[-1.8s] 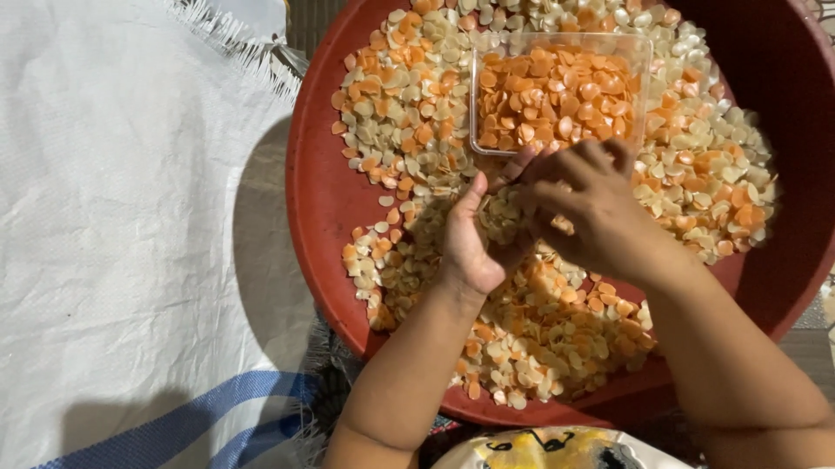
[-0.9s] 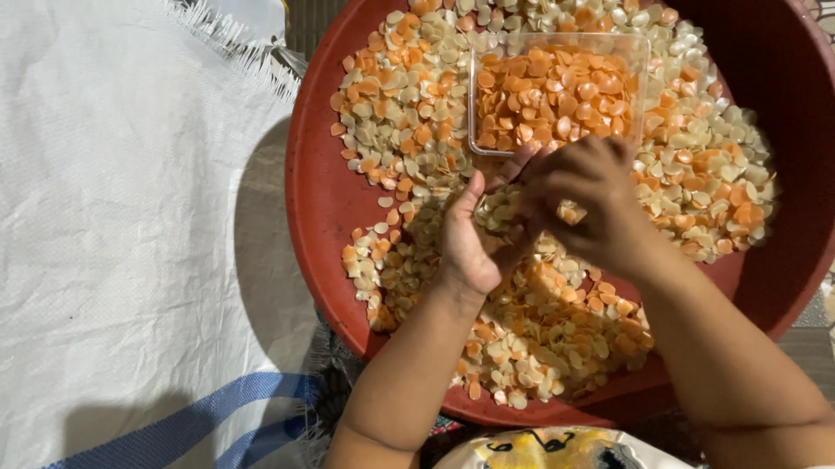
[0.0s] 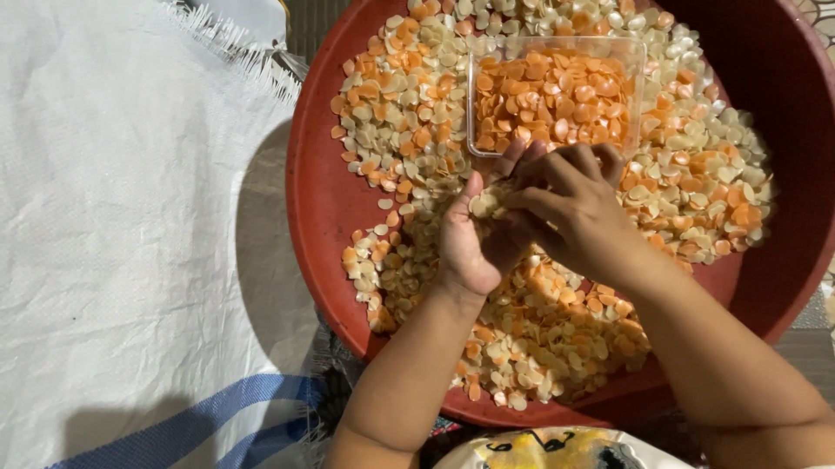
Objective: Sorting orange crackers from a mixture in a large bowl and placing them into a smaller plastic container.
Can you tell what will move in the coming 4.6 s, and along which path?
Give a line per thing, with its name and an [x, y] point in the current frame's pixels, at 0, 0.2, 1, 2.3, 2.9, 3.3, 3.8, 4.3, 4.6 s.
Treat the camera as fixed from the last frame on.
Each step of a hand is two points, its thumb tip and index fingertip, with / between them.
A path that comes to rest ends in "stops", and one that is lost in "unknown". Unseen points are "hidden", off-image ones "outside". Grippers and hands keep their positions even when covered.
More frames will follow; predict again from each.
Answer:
left hand: [479, 174]/[522, 144] [479, 174]/[521, 144] [503, 187]/[507, 139] [548, 210]/[563, 175] [559, 214]/[569, 184] [545, 215]/[563, 191] [565, 224]/[608, 227] [534, 237]/[548, 234] [565, 218]/[590, 241]
right hand: [512, 224]/[506, 206] [520, 219]/[518, 203] [596, 139]/[573, 143] [617, 297]/[621, 245] [548, 314]/[585, 291] [504, 342]/[504, 301] [680, 240]/[660, 236] [545, 264]/[548, 251] [632, 241]/[607, 236]

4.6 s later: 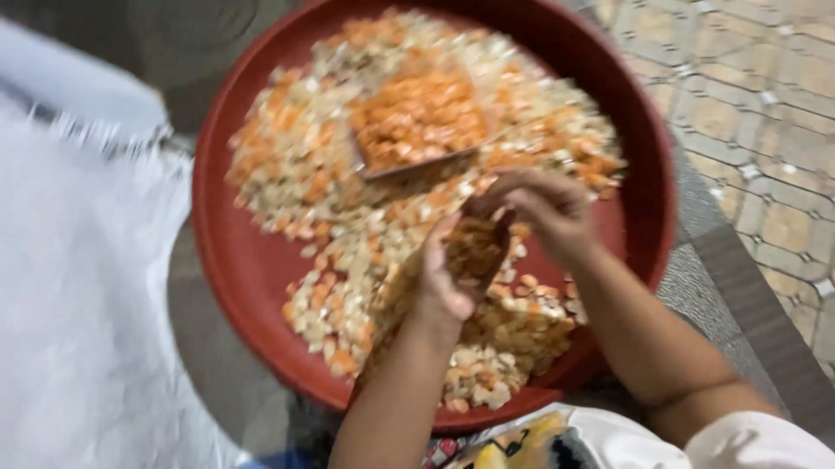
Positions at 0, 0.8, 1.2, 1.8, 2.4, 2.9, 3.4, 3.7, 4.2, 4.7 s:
handful of mixed orange and pale crackers: [474, 249] [464, 236] [448, 232] [440, 232] [455, 229] [441, 234] [432, 246] [445, 236] [444, 235] [438, 232]
left hand: [462, 198]/[489, 209] [447, 213]/[470, 194] [428, 214]/[454, 189] [421, 209]/[439, 195] [433, 211]/[454, 196] [423, 203]/[442, 197] [413, 203]/[421, 221] [427, 207]/[450, 202] [422, 205]/[448, 201] [411, 203]/[437, 181]
right hand: [508, 193]/[491, 197] [478, 211]/[478, 212] [433, 191]/[434, 187] [436, 193]/[432, 189] [430, 214]/[426, 218] [434, 203]/[424, 197] [421, 232]/[419, 231] [446, 144]/[439, 139] [452, 233]/[440, 222] [438, 216]/[436, 210]

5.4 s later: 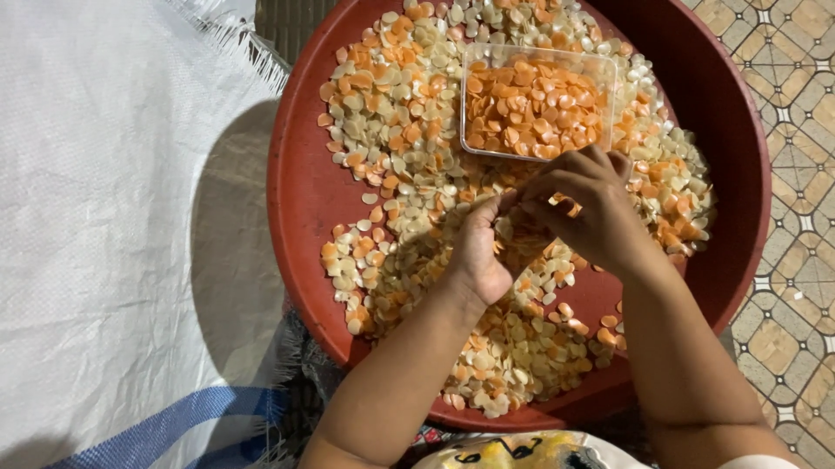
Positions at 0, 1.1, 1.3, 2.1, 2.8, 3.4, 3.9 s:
handful of mixed orange and pale crackers: [514, 232] [514, 229] [513, 228] [502, 221] [505, 221] [496, 224] [508, 224]
left hand: [514, 193]/[525, 197] [504, 198]/[533, 185] [492, 193]/[521, 178] [491, 188]/[524, 173] [491, 185]/[518, 180] [496, 169]/[512, 189] [504, 183]/[521, 182]
right hand: [528, 208]/[530, 197] [573, 155]/[584, 132] [538, 217]/[546, 200] [519, 271]/[507, 251] [533, 207]/[517, 196] [493, 251]/[503, 246] [529, 201]/[528, 197]

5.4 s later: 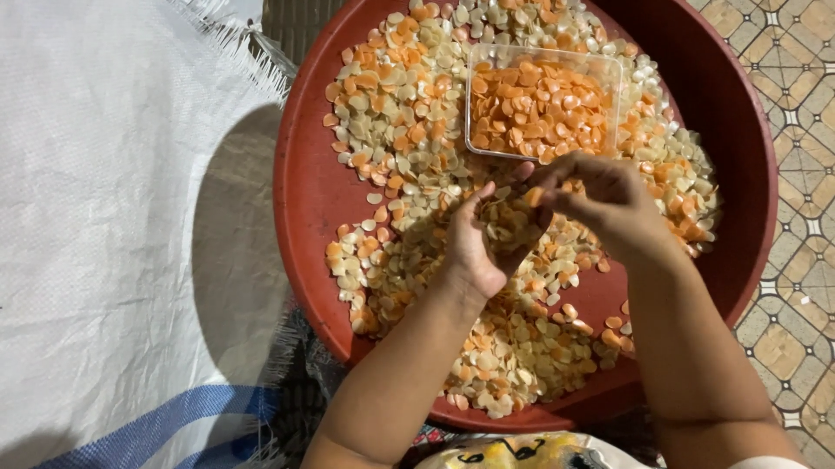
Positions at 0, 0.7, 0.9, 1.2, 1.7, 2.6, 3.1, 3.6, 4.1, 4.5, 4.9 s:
orange cracker: hidden hidden hidden hidden hidden hidden hidden hidden hidden [564, 168] [581, 153]
left hand: [491, 187]/[523, 173] [495, 183]/[531, 168] [496, 183]/[531, 167] [494, 184]/[522, 179] [500, 177]/[520, 188] [493, 174]/[532, 185] [489, 171]/[526, 188] [497, 180]/[520, 196] [491, 184]/[527, 167] [487, 183]/[525, 167] [490, 185]/[517, 184]
right hand: [534, 202]/[534, 199] [598, 128]/[600, 125] [604, 124]/[605, 121] [569, 160]/[566, 156] [508, 208]/[505, 203] [552, 167]/[553, 168] [512, 230]/[510, 215] [564, 149]/[575, 125] [521, 228]/[529, 222] [572, 175]/[570, 162] [583, 167]/[579, 136]

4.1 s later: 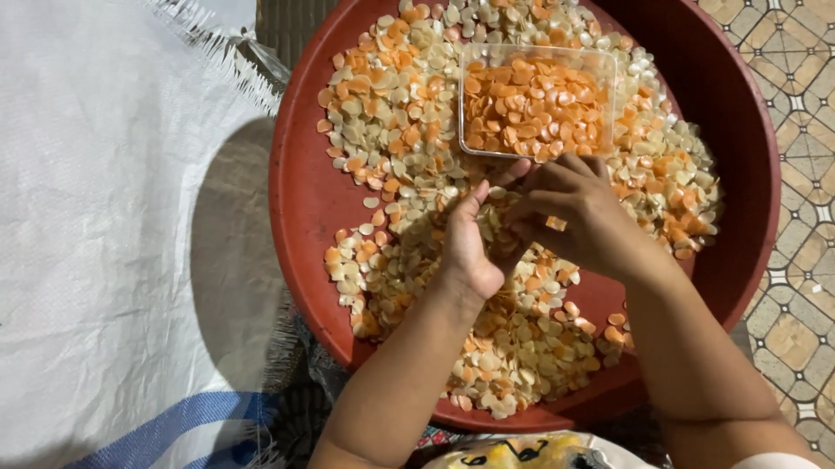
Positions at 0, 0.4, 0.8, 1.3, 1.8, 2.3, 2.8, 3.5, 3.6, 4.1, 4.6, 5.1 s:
handful of mixed orange and pale crackers: [500, 219] [501, 219] [498, 222] [505, 221] [504, 218] [475, 206] [477, 211] [481, 211] [487, 213] [490, 211] [493, 210] [485, 211]
orange cracker: hidden [555, 166] [573, 149] hidden hidden hidden hidden hidden hidden hidden hidden hidden
left hand: [484, 184]/[520, 165] [481, 183]/[518, 165] [484, 185]/[511, 182] [490, 181]/[527, 164] [487, 178]/[525, 162] [454, 168]/[485, 145] [456, 172]/[486, 149] [459, 176]/[494, 152] [468, 174]/[497, 148] [476, 174]/[506, 148] [478, 173]/[505, 149] [465, 176]/[496, 149]
right hand: [514, 227]/[523, 221] [564, 172]/[561, 160] [575, 163]/[570, 132] [582, 124]/[596, 120] [589, 114]/[597, 109] [577, 177]/[570, 177] [555, 164]/[546, 153] [586, 97]/[544, 93] [569, 115]/[547, 105] [514, 213]/[510, 200] [527, 186]/[522, 166] [516, 207]/[519, 201]

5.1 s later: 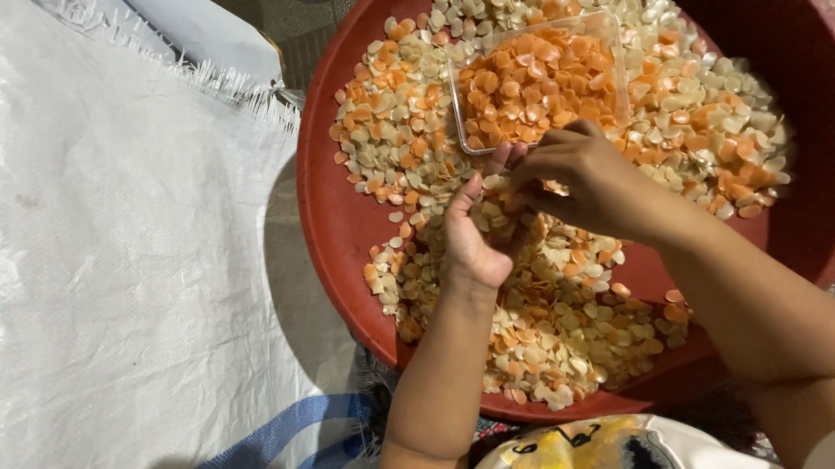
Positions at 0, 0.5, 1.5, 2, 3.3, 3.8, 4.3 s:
right hand: [524, 204]/[526, 197] [575, 103]/[570, 78] [533, 127]/[547, 99] [572, 94]/[579, 88] [560, 121]/[550, 97] [530, 208]/[509, 188] [513, 209]/[518, 179]

